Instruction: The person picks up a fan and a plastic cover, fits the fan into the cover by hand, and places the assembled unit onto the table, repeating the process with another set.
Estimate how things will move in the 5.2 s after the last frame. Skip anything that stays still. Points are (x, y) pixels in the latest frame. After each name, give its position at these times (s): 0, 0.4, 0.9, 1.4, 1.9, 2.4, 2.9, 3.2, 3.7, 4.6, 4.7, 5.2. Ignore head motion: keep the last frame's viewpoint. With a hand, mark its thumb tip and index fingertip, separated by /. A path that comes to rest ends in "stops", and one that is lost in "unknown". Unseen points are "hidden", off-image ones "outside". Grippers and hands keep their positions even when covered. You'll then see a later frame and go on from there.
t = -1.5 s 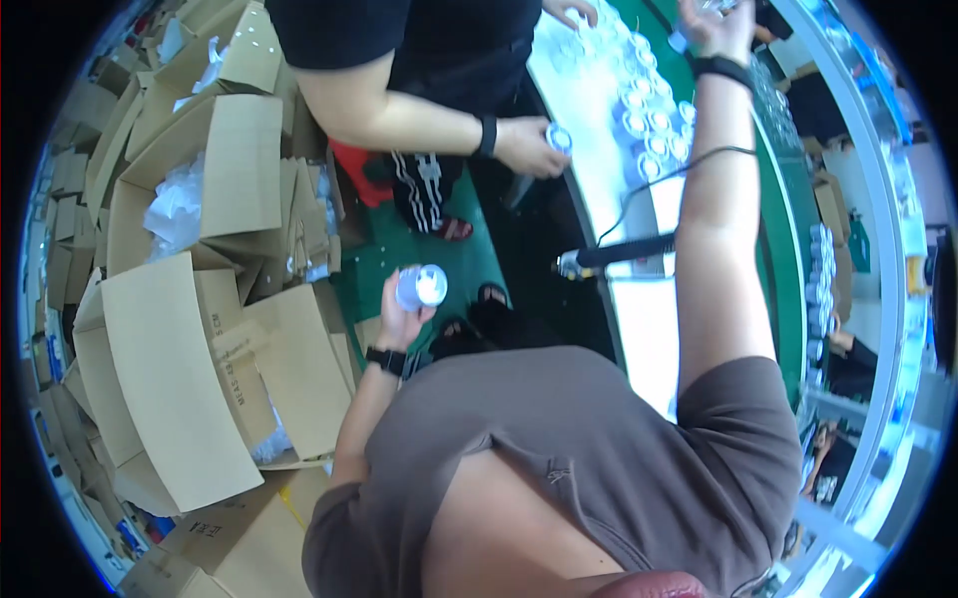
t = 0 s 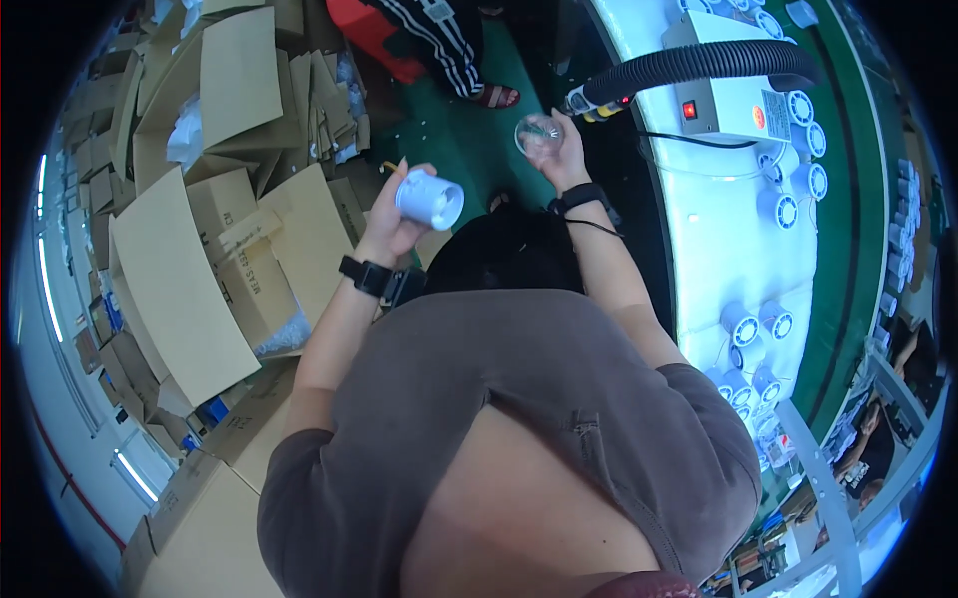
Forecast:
white cylindrical fan with wire: (430, 199) (494, 161) (512, 187) (530, 219) (548, 226) (547, 249) (588, 277) (600, 282) (613, 281) (609, 251) (656, 234) (744, 252)
clear plastic cover: (539, 138) (595, 196) (569, 225) (577, 225) (596, 227) (595, 256) (600, 283) (611, 288) (621, 287) (614, 256) (663, 238) (747, 253)
left hand: (400, 167)/(428, 173) (520, 186)/(495, 160) (541, 223)/(511, 195) (525, 242)/(518, 227) (532, 266)/(535, 241) (504, 286)/(533, 272) (543, 350)/(572, 305) (544, 373)/(587, 311) (560, 357)/(605, 317) (610, 245)/(640, 225) (614, 199)/(628, 199) (777, 245)/(798, 213)
right hand: (561, 117)/(536, 123) (604, 232)/(609, 183) (553, 286)/(587, 239) (577, 296)/(594, 228) (595, 308)/(625, 241) (586, 352)/(615, 282) (586, 378)/(606, 303) (597, 386)/(622, 306) (601, 380)/(633, 320) (636, 317)/(659, 262) (674, 290)/(700, 249) (792, 312)/(815, 307)

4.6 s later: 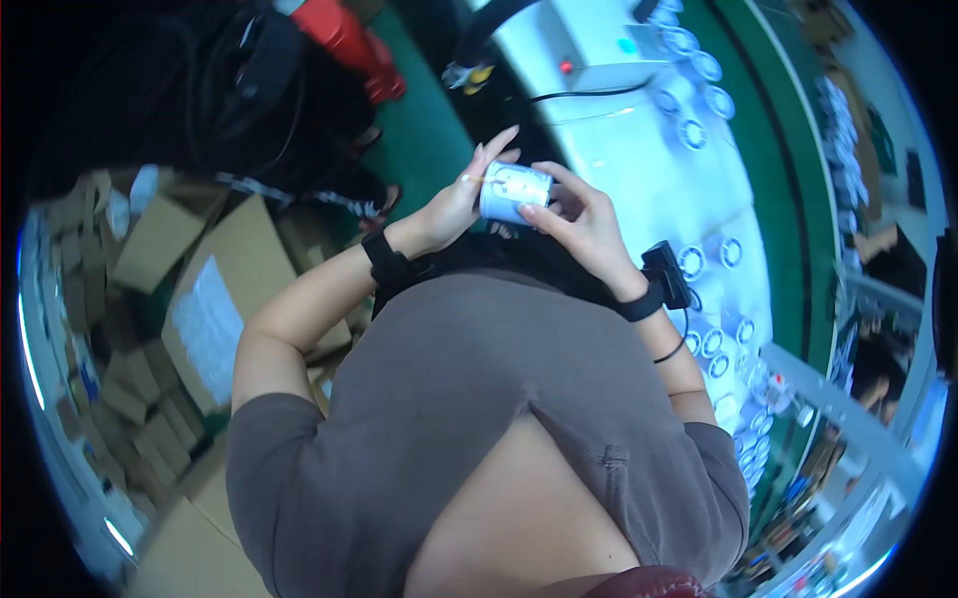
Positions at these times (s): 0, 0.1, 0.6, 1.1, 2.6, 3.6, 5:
white cylindrical fan with wire: (513, 193) (562, 175) (674, 198) stops
clear plastic cover: (518, 194) (569, 176) (677, 197) stops
white cylindrical fan with wire: (689, 132) (689, 132) (689, 132) (696, 149) (393, 133) (359, 145) (360, 221)
clear plastic cover: hidden hidden hidden hidden hidden outside (447, 129)
left hand: (478, 141)/(516, 134) (487, 118)/(513, 131) (685, 143)/(696, 108) (699, 110)/(693, 132) (368, 114)/(389, 116) (325, 120)/(354, 113) (327, 194)/(356, 194)
right hand: (530, 215)/(545, 163) (576, 195)/(595, 154) (719, 189)/(745, 178) (744, 277)/(751, 263) unknown

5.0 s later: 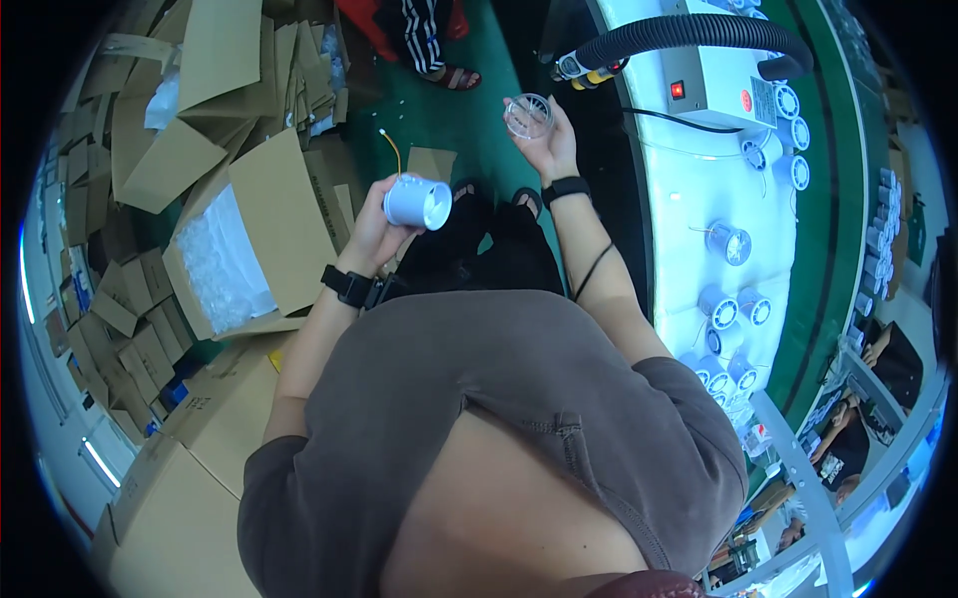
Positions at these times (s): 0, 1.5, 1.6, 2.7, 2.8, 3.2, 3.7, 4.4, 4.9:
white cylindrical fan with wire: (418, 203) (488, 257) (497, 260) (529, 333) (527, 336) (535, 335) (735, 234) (747, 245) (747, 245)
clear plastic cover: (528, 118) (531, 289) (532, 282) (537, 346) (534, 348) (539, 346) (744, 243) stops
white cylindrical fan with wire: (760, 152) (760, 152) (760, 152) (760, 152) (760, 152) (760, 152) (760, 152) (764, 141) (677, 207)
left hand: (388, 174)/(422, 179) (488, 259)/(490, 230) (489, 255)/(498, 229) (481, 343)/(539, 299) (484, 339)/(542, 300) (504, 334)/(555, 287) (552, 158)/(574, 172) (555, 153)/(568, 167) (678, 163)/(699, 216)
right hand: (554, 98)/(522, 92) (526, 302)/(543, 277) (519, 316)/(554, 263) (531, 353)/(559, 316) (529, 357)/(555, 325) (529, 360)/(559, 327) (724, 247)/(757, 227) (741, 151)/(776, 143) (656, 227)/(717, 219)

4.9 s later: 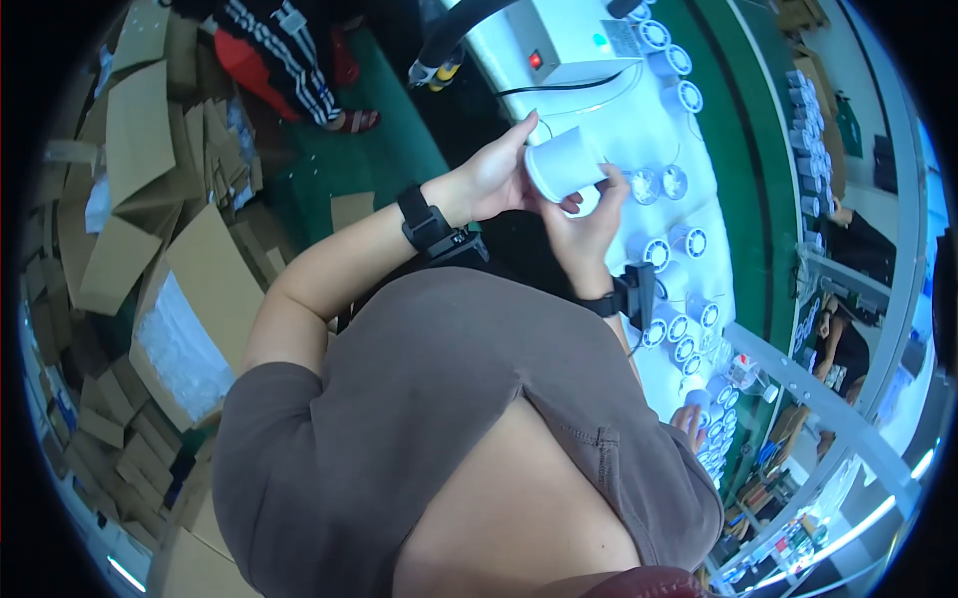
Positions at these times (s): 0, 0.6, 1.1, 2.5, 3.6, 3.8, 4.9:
white cylindrical fan with wire: (564, 164) (388, 119) (397, 123) (254, 179) (275, 186) (280, 208) (339, 196)
clear plastic cover: hidden hidden hidden outside (414, 145) (421, 115) (434, 197)
left hand: (538, 116)/(579, 160) (366, 108)/(392, 115) (391, 101)/(390, 97) (222, 177)/(241, 160) (253, 165)/(275, 166) (252, 192)/(274, 190) (355, 192)/(335, 170)
right hand: (539, 186)/(597, 156) (470, 197)/(510, 161) (469, 186)/(513, 160) outside (429, 133)/(406, 136) (436, 107)/(413, 111) (461, 164)/(440, 156)

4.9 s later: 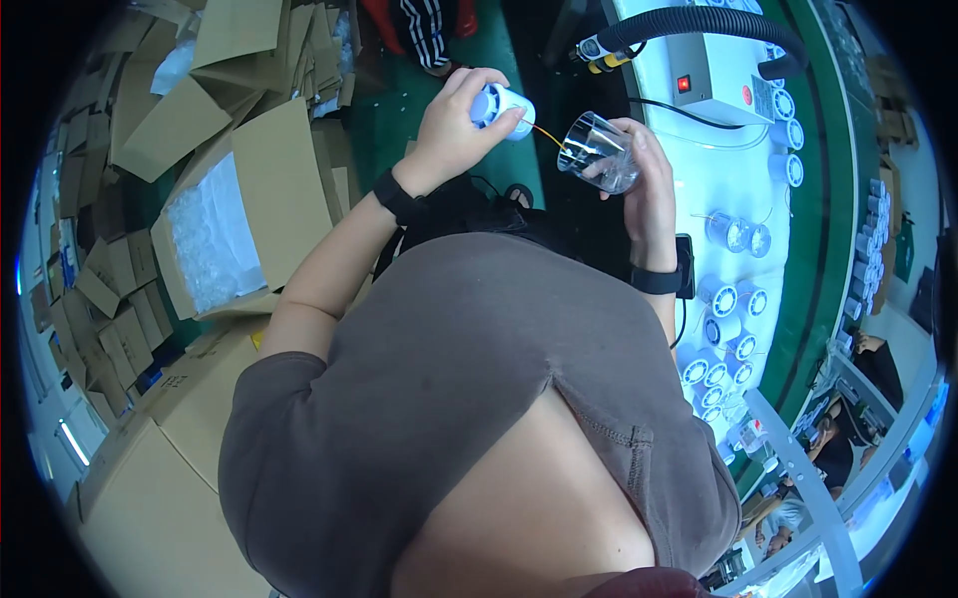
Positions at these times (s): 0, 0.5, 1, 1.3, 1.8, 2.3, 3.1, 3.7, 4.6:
white cylindrical fan with wire: (504, 111) (502, 117) (536, 155) (557, 171) (565, 173) (568, 171) (573, 172) (573, 163) (750, 181)
clear plastic cover: (597, 152) (580, 159) (583, 168) (572, 176) (575, 177) (579, 176) (581, 175) (579, 167) (754, 180)
left hand: (520, 114)/(504, 86) (509, 121)/(489, 95) (520, 158)/(527, 131) (510, 165)/(541, 138) (502, 174)/(541, 135) unknown
right hand: (643, 134)/(611, 119) (594, 164)/(594, 133) (605, 189)/(578, 144) (590, 211)/(578, 152) (589, 212)/(578, 152) (596, 215)/(584, 152) (596, 206)/(585, 150) (630, 170)/(625, 143) (779, 144)/(810, 145)

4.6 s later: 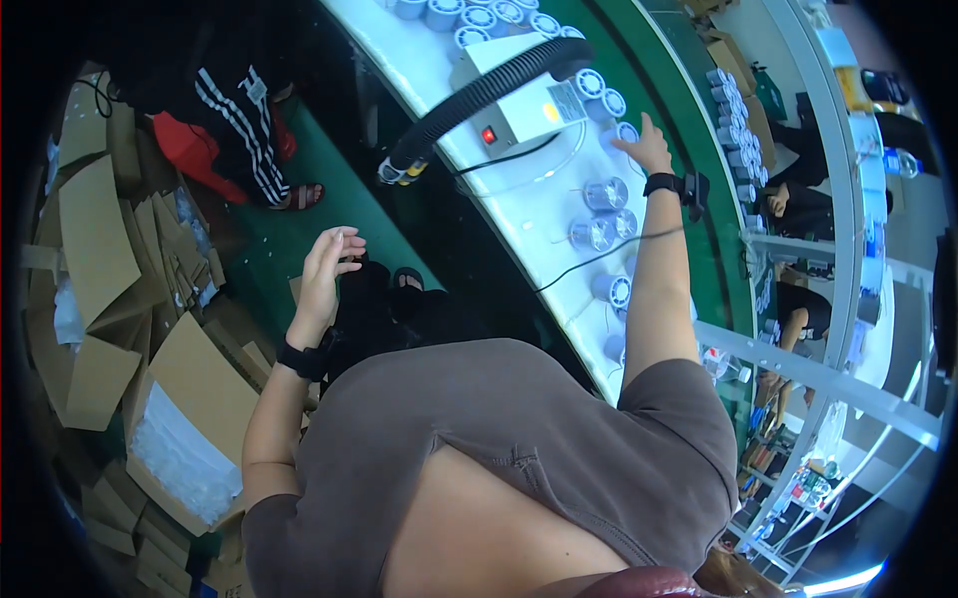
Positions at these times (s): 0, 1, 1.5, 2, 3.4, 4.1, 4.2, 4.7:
white cylindrical fan with wire: (621, 139) (415, 309) (363, 246) (377, 214) (264, 305) (301, 255) (308, 253) (301, 314)
clear plastic cover: hidden hidden hidden hidden outside (205, 343) (302, 310) (408, 201)
left hand: (334, 236)/(353, 232) (383, 274)/(394, 264) (324, 219)/(348, 238) (344, 196)/(362, 208) (216, 288)/(238, 280) (241, 245)/(264, 245) (247, 252)/(271, 252) (265, 301)/(287, 301)
right hand: (614, 141)/(644, 118) (357, 298)/(377, 199) (406, 253)/(415, 195) (452, 257)/(455, 231) outside (183, 253)/(198, 307) (303, 274)/(292, 304) (421, 189)/(390, 197)

